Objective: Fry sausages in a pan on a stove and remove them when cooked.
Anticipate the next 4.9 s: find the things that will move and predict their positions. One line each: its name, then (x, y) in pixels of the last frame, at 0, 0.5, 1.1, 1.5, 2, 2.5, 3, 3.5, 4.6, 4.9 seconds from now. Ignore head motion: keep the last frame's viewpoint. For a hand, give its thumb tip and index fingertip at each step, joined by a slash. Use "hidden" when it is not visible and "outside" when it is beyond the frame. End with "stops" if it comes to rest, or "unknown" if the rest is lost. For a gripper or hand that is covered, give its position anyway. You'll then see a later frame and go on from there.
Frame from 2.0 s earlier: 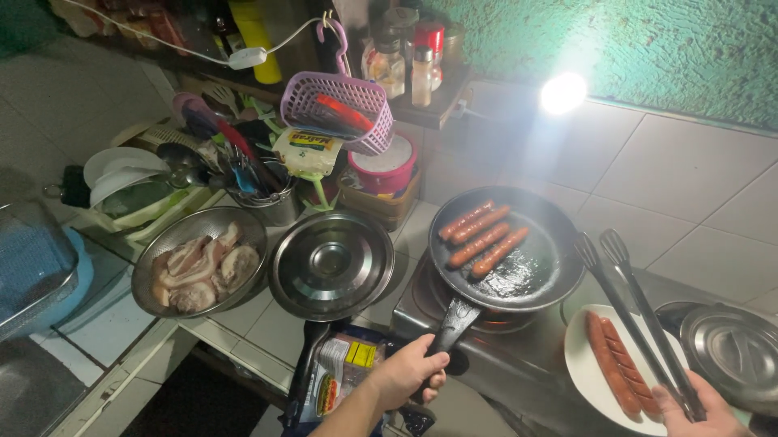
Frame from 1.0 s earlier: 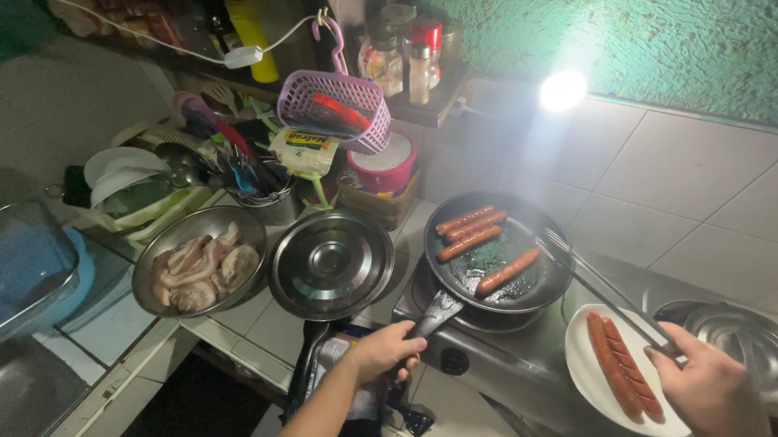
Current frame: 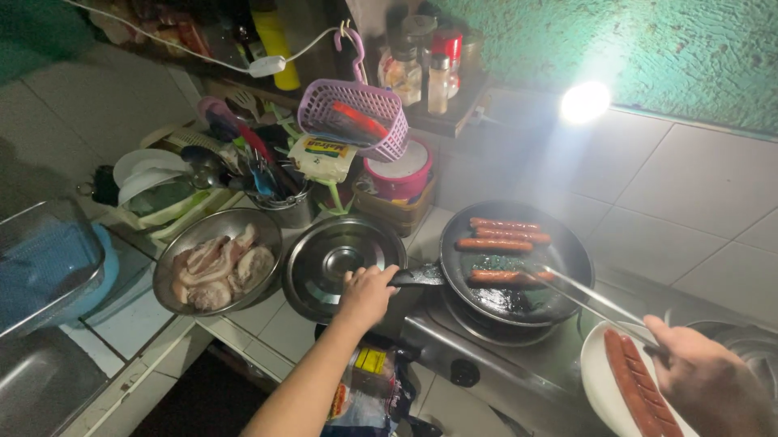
metal tongs: (598, 308) (588, 295) (586, 323) (571, 303) (584, 290) (645, 301) (574, 253) (647, 300) (630, 297) (664, 315)
red sausage: (494, 245) (492, 263) stops
red sausage: (512, 237) (512, 237) (512, 237) (512, 237) (507, 258) (504, 249) stops
left hand: (393, 290)/(395, 270) (393, 288)/(395, 268) (393, 288)/(395, 268) (392, 288)/(394, 269) (390, 290)/(393, 270) (391, 289)/(393, 270) (391, 289)/(393, 270) (392, 290)/(395, 270) (404, 315)/(396, 292) (401, 317)/(388, 296)
right hand: (659, 350)/(654, 321) (634, 331)/(638, 313) (652, 376)/(641, 346) (627, 346)/(626, 327) (639, 326)/(635, 307) (701, 358)/(706, 330) (598, 277)/(604, 271) (699, 359)/(709, 329) (687, 371)/(693, 336) (704, 391)/(726, 363)

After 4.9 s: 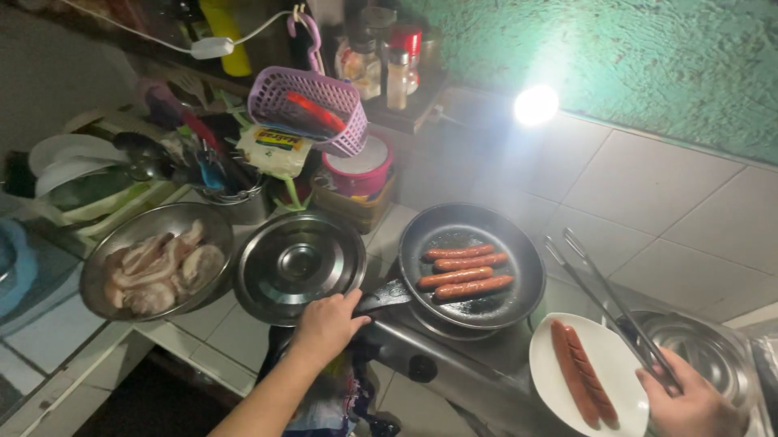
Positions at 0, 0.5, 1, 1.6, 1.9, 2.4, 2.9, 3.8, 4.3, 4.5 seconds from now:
black frying pan: (472, 266) (476, 243) (477, 256) (482, 264) stops
metal tongs: (611, 310) (618, 325) (592, 319) (533, 289) (606, 318) (550, 306) (592, 287) (578, 280) (539, 275) (553, 263)
red sausage: (474, 288) (474, 288) (474, 288) (470, 257) (476, 284) stops
red sausage: (469, 262) (469, 262) (469, 262) (469, 262) (469, 262) (469, 262) (469, 262) (469, 262) (469, 245) (473, 255)
left hand: (365, 319)/(353, 297) (379, 303)/(367, 291) (372, 306)/(365, 284) (363, 289)/(353, 264) (358, 286)/(348, 264) (369, 282)/(358, 264) (357, 281)/(348, 264) (365, 289)/(356, 274) stops
right hand: (644, 378)/(663, 352) (649, 390)/(658, 366) (634, 387)/(645, 354) (573, 322)/(571, 306) (653, 382)/(658, 347) (601, 361)/(592, 330) (653, 346)/(653, 312) (636, 328)/(631, 301) (580, 299)/(575, 284) (603, 303)/(596, 277)

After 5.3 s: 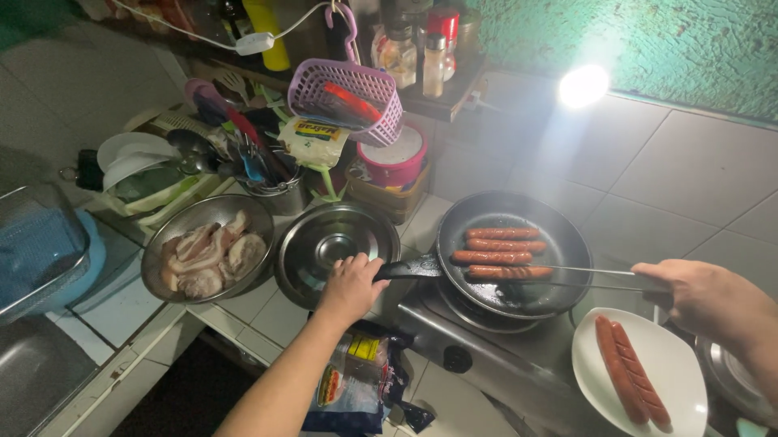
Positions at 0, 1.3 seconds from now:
metal tongs: (601, 279) (772, 432)
red sausage: (509, 272) (665, 372)
right hand: (672, 306)/(641, 275) outside

